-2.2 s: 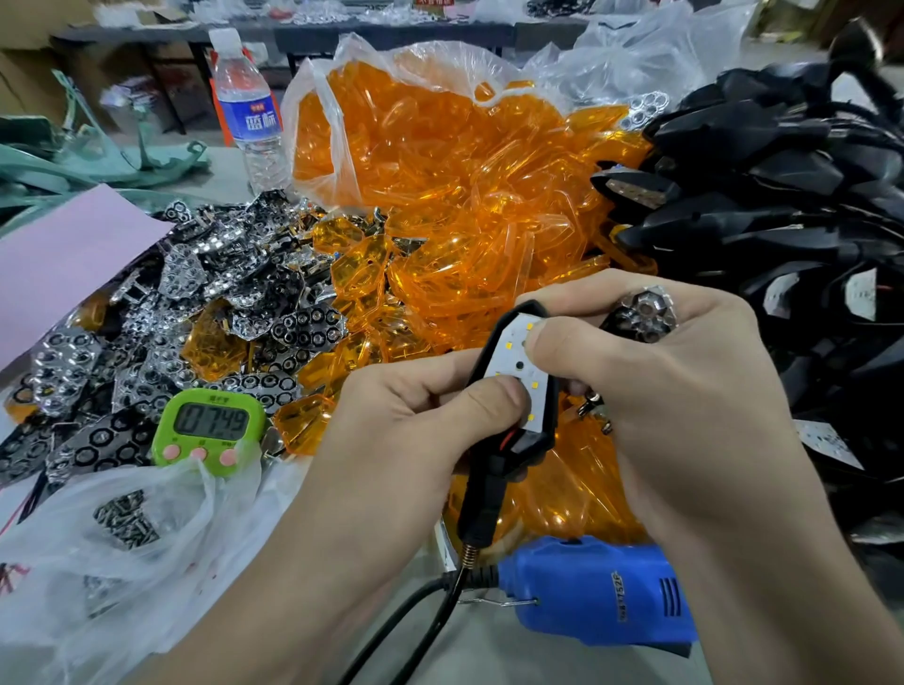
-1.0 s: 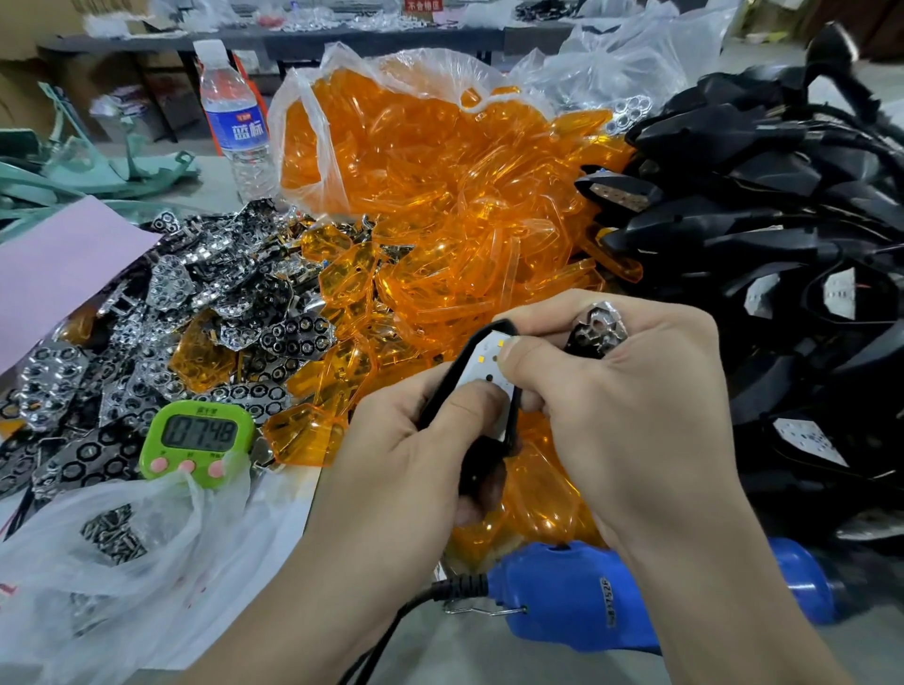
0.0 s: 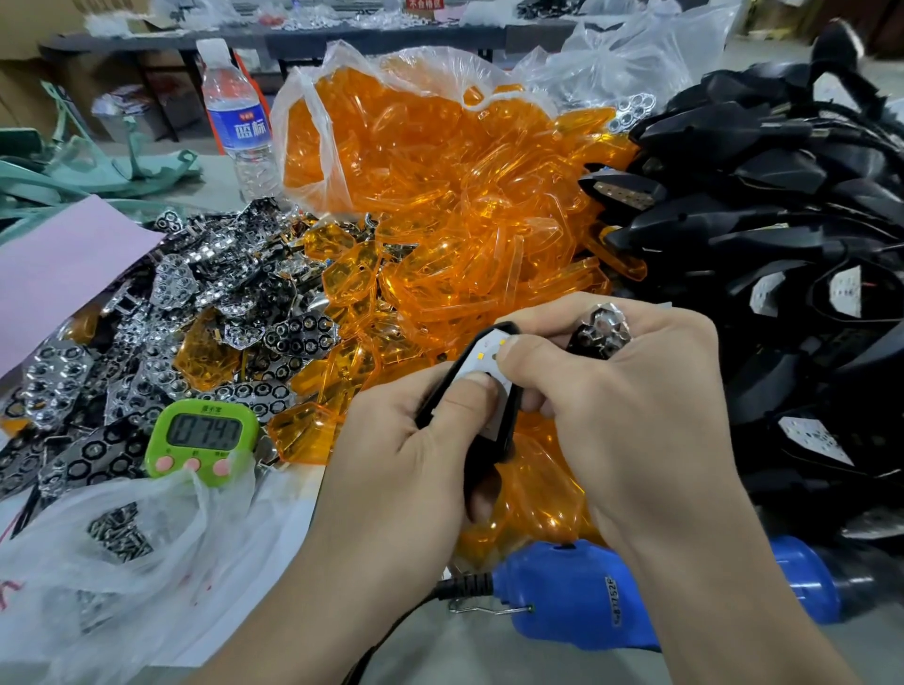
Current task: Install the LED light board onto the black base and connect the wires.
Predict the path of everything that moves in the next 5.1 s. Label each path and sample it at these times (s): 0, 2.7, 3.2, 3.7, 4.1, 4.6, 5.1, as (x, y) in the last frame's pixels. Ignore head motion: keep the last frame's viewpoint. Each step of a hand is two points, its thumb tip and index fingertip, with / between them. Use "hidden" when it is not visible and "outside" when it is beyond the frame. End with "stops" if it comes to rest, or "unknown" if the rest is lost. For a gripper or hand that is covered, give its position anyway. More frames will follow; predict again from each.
black lamp base with white LED board and cable: (477, 390) hidden hidden (519, 286) (487, 372) (492, 383) (471, 382)
chrome reflector: (600, 332) hidden hidden (685, 197) (597, 338) (598, 343) (546, 368)

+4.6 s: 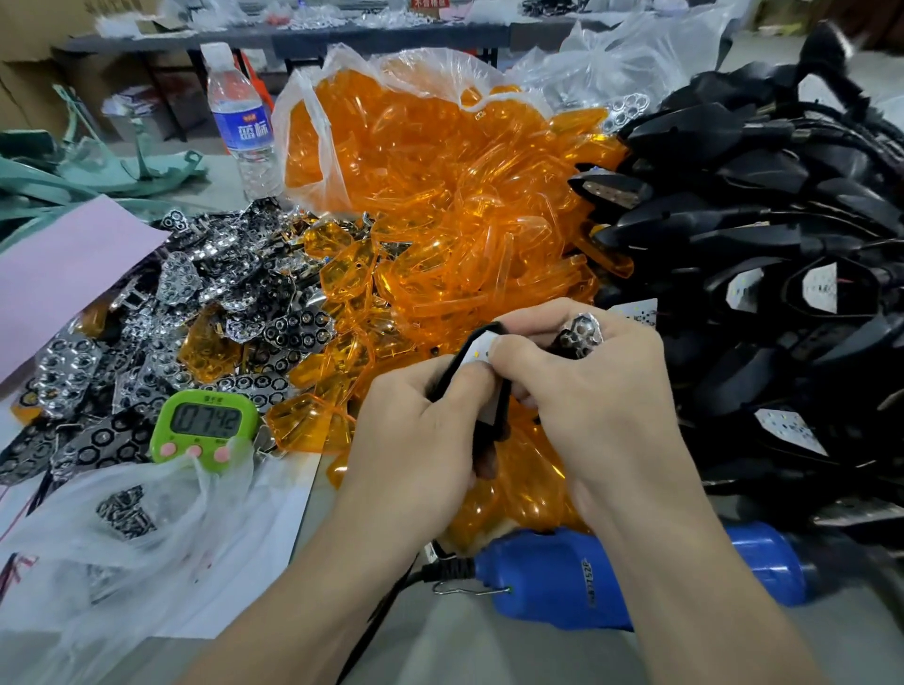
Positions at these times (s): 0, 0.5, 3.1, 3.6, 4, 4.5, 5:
black lamp base with white LED board and cable: (477, 374) (459, 373) (446, 272) (446, 356) (433, 367) stops
chrome reflector: (576, 336) (526, 360) (443, 237) (429, 342) (411, 364) (410, 367) (409, 359)
left hand: (483, 361)/(503, 415) (465, 362)/(485, 405) (436, 220)/(488, 274) (437, 329)/(451, 353) (383, 317)/(439, 315) (396, 321)/(428, 327) (409, 336)/(392, 280)
right hand: (494, 339)/(487, 330) (492, 397)/(500, 316) (437, 358)/(418, 320) (462, 358)/(449, 423) (461, 364)/(453, 435) (455, 364)/(443, 441) (454, 364)/(449, 423)

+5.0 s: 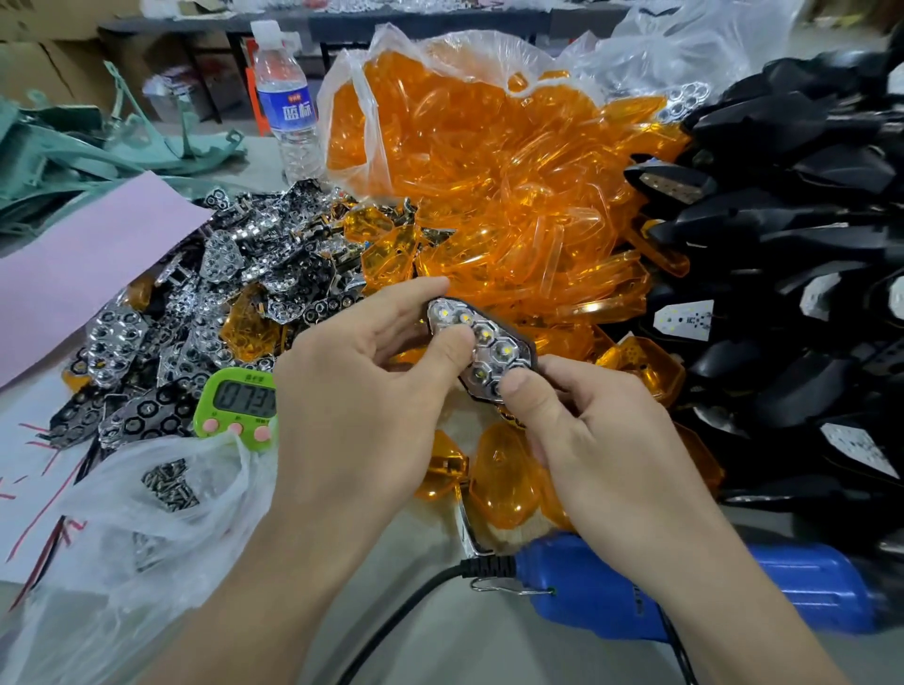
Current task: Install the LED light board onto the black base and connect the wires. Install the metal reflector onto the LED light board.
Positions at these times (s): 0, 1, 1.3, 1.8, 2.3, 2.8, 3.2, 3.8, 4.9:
black lamp base with white LED board and cable: (486, 356) (500, 337) (492, 333) (480, 334) (466, 349) (521, 304) (505, 306) (470, 342) (490, 371)
chrome reflector: (477, 349) (478, 331) (469, 345) (456, 341) (452, 363) (441, 363) (424, 456) stops
left hand: (461, 325)/(445, 267) (515, 368)/(463, 286) (443, 317)/(450, 291) (431, 311)/(430, 294) (419, 345)/(428, 306) (417, 338)/(401, 286) (441, 344)/(460, 285) (453, 338)/(476, 294) (448, 334)/(487, 333)
right hand: (509, 357)/(501, 418) (517, 373)/(489, 385) (523, 375)/(509, 322) (505, 384)/(486, 329) (493, 395)/(475, 372) (547, 363)/(520, 367) (554, 381)/(490, 373) (507, 366)/(457, 428) (498, 358)/(508, 454)

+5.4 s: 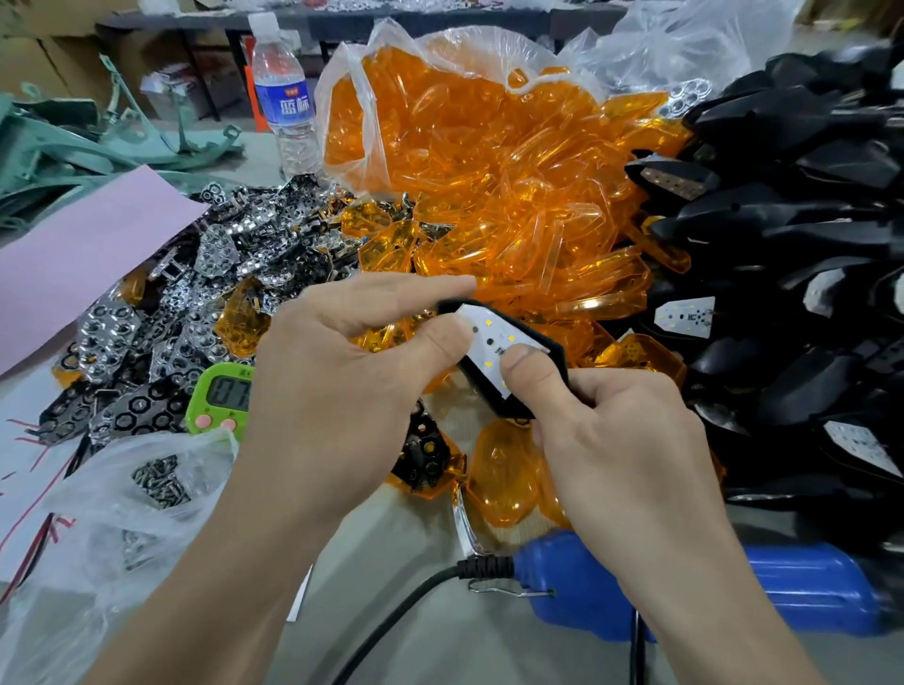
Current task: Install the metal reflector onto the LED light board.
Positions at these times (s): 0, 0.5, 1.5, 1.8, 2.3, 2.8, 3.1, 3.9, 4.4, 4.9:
black lamp base with white LED board and cable: (506, 356) (507, 365) (503, 378) (507, 378) (498, 372) (482, 351) (477, 357) (514, 339) (492, 365) (497, 349)
chrome reflector: (421, 449) (421, 449) (421, 449) (421, 449) (421, 449) (421, 449) (421, 449) (429, 411) (459, 353) (461, 347)
left hand: (465, 316)/(470, 285) (472, 330)/(482, 299) (470, 347)/(496, 309) (471, 347)/(498, 309) (464, 337)/(492, 313) (445, 320)/(478, 290) (424, 303)/(442, 266) (430, 395)/(430, 367) (455, 336)/(446, 281) (424, 345)/(411, 303)

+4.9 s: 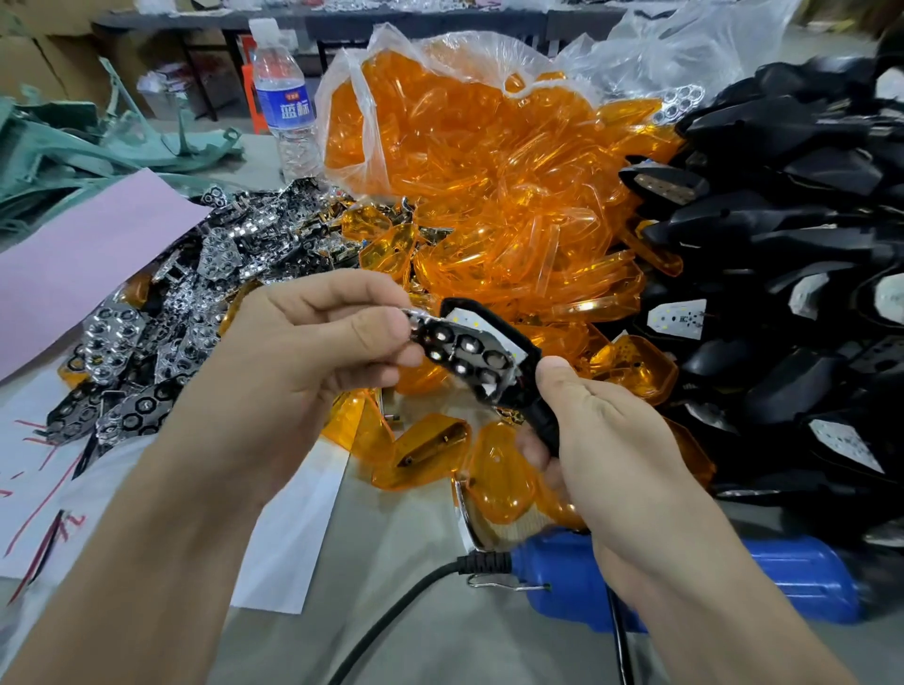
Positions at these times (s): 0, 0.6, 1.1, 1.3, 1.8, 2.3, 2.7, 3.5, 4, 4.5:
black lamp base with white LED board and cable: (494, 352) (498, 351) (486, 370) (488, 368) (486, 366) (487, 363) (493, 357) (500, 326) (543, 306) (538, 310)
chrome reflector: (460, 352) (464, 377) (462, 351) (465, 353) (470, 356) (475, 355) (481, 348) (492, 310) (540, 287) (534, 294)
left hand: (425, 349)/(412, 309) (420, 382)/(439, 314) (452, 337)/(459, 297) unknown
right hand: (549, 357)/(515, 433) (541, 357)/(533, 431) (533, 354)/(515, 438) (531, 355)/(515, 440) (502, 358)/(481, 438) (507, 355)/(485, 432) (506, 352)/(468, 419) (510, 345)/(453, 425) (546, 320)/(485, 396) (538, 326)/(482, 394)

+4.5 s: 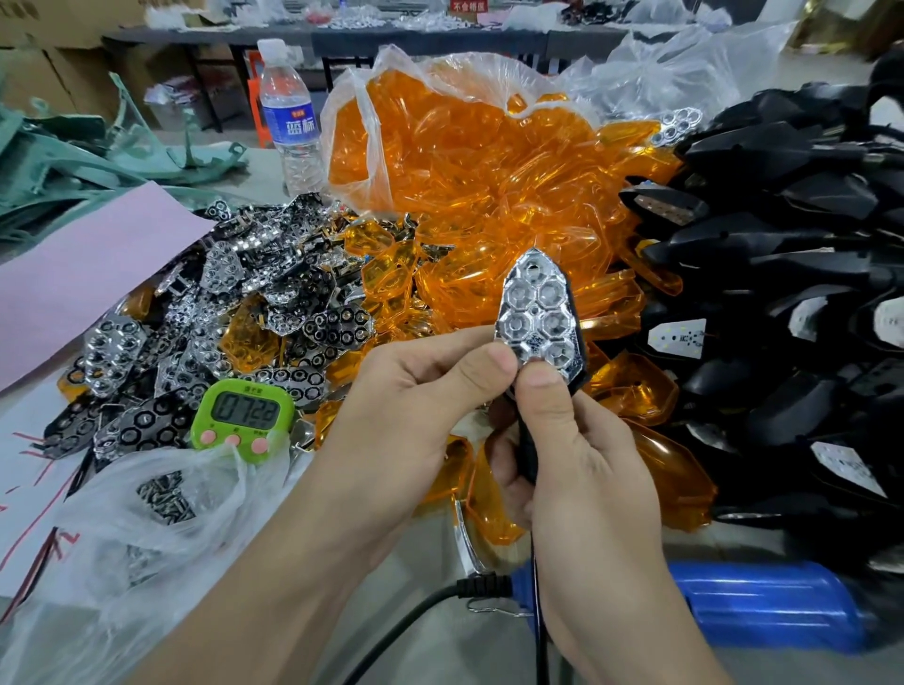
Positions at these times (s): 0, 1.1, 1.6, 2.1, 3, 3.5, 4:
black lamp base with white LED board and cable: (541, 332) (518, 344) (475, 346) (489, 364) (389, 328) (346, 310) (392, 324)
chrome reflector: (538, 318) (364, 443) hidden hidden (365, 457) stops
left hand: (509, 351)/(542, 380) (388, 385)/(417, 386) (459, 349)/(500, 323) (478, 356)/(507, 363) (376, 308)/(402, 302) (332, 295)/(358, 299) (375, 305)/(391, 299)
right hand: (542, 349)/(485, 414) (565, 366)/(482, 424) unknown

